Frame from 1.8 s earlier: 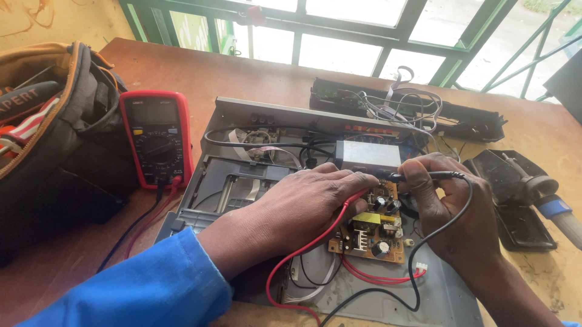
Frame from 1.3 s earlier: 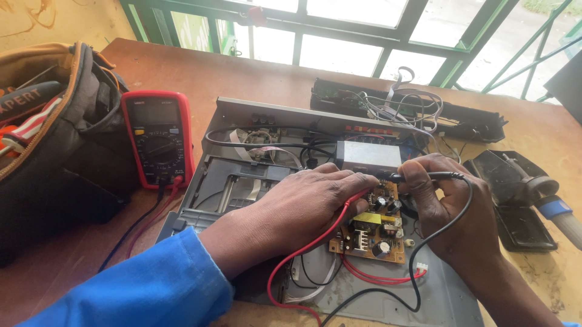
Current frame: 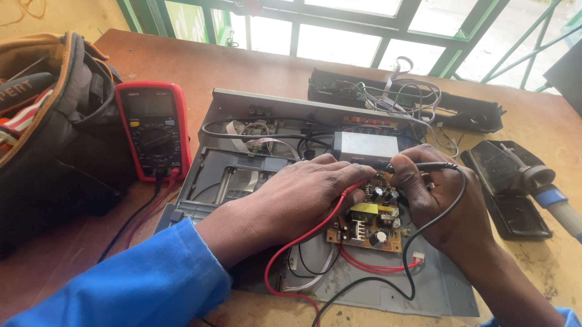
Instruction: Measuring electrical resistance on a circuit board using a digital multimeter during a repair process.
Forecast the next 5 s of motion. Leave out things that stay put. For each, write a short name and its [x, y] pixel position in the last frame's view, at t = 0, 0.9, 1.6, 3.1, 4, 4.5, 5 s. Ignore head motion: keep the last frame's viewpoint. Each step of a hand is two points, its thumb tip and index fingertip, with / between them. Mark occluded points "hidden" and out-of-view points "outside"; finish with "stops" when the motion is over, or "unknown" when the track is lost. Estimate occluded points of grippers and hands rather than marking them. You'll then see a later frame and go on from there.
red multimeter test probe: [360, 183] [360, 183] [361, 182] [365, 167] [348, 155] stops
black multimeter test probe: [412, 167] [412, 167] [412, 166] [423, 162] [401, 175] [399, 177] [398, 180]
left hand: [363, 197]/[375, 177] [363, 198]/[375, 175] [364, 197]/[376, 175] [366, 171]/[366, 171] [355, 162]/[343, 172] [348, 175]/[346, 176] [353, 167]/[338, 176]
right hand: [399, 157]/[395, 178] [399, 159]/[394, 178] [399, 158]/[394, 174] [409, 149]/[401, 174] [391, 170]/[387, 183] [390, 173]/[383, 181] [387, 178]/[382, 185]

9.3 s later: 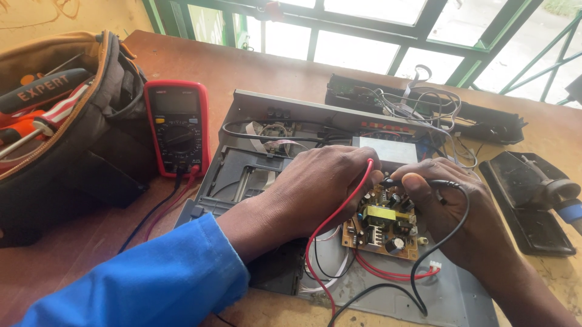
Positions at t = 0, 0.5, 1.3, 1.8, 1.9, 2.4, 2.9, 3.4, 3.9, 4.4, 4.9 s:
red multimeter test probe: [371, 165] [370, 167] [370, 167] [369, 159] [362, 149] [356, 152] [358, 154] [358, 154] [361, 157] stops
black multimeter test probe: [416, 183] [414, 185] [416, 183] [417, 185] [419, 183] [403, 190] stops
left hand: [375, 175]/[354, 186] [376, 177]/[359, 184] [376, 176]/[359, 184] [371, 173]/[354, 181] [369, 155]/[353, 171] [361, 161]/[344, 173] [361, 161]/[347, 173] stops
right hand: [409, 178]/[395, 184] [399, 184]/[397, 187] [405, 182]/[395, 187] [405, 185]/[397, 189] [405, 183]/[401, 183] [398, 196]/[386, 185] stops

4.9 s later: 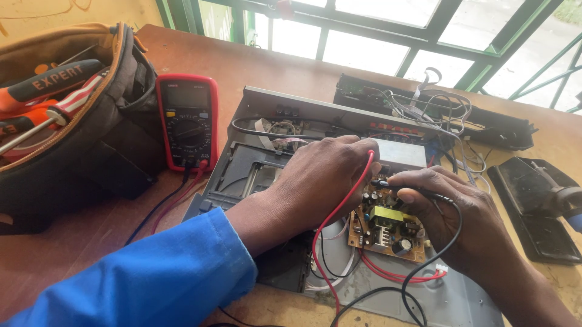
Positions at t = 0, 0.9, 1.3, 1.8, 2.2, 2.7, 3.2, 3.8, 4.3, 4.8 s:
left hand: [370, 166]/[358, 175] [371, 168]/[344, 180] [372, 168]/[345, 182] [372, 173]/[346, 180] [366, 173]/[343, 182] [379, 170]/[352, 182] [379, 169]/[353, 181] [378, 173]/[351, 183] [378, 169]/[355, 182] [373, 163]/[355, 176]

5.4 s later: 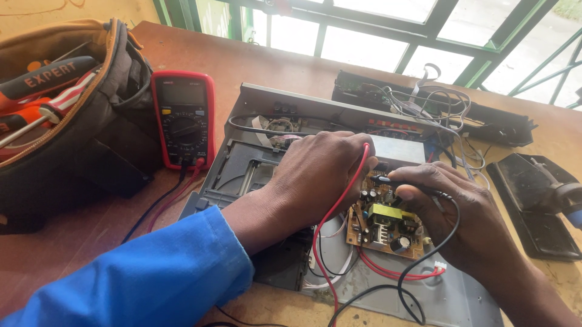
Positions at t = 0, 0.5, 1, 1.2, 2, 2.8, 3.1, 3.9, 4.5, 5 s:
red multimeter test probe: [366, 152] [367, 153] [367, 153] [369, 153] [370, 150] [373, 163] [373, 164] [373, 162] [370, 154] [372, 156]
black multimeter test probe: [409, 185] [412, 186] [425, 171] [436, 170] [429, 181] [418, 186] [418, 185] [423, 183] [427, 175] [427, 175]
left hand: [369, 160]/[351, 173] [371, 161]/[352, 172] [370, 161]/[354, 171] [376, 162]/[357, 174] [375, 162]/[351, 177] [375, 175]/[361, 184] [375, 176]/[365, 182] [372, 176]/[364, 180] [376, 169]/[368, 176] [380, 171]/[367, 178]
right hand: [403, 193]/[394, 180] [407, 191]/[394, 180] [428, 170]/[413, 167] [453, 158]/[430, 168] [431, 176]/[411, 179] [406, 183]/[403, 188] [404, 184]/[402, 188] [412, 177]/[404, 190] [411, 171]/[405, 181] [406, 176]/[401, 188]

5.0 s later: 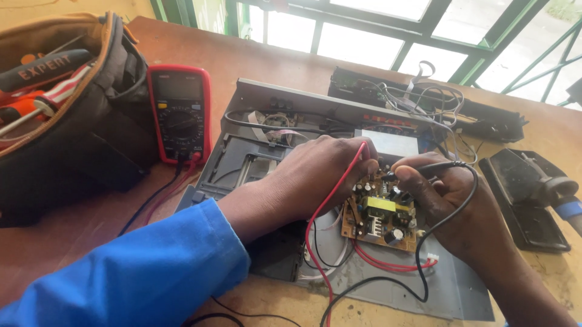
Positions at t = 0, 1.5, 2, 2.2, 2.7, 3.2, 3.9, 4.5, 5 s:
black multimeter test probe: [420, 170] [437, 203] [439, 201] [440, 205] [445, 206] [444, 212] [436, 217] [431, 218] [452, 217]
right hand: [399, 171]/[395, 183] [408, 211]/[419, 224] [410, 207]/[420, 227] [412, 208]/[416, 227] [413, 216]/[416, 231] [420, 224]/[410, 232] [416, 226]/[407, 236] [413, 223]/[404, 233] [431, 211]/[419, 218]

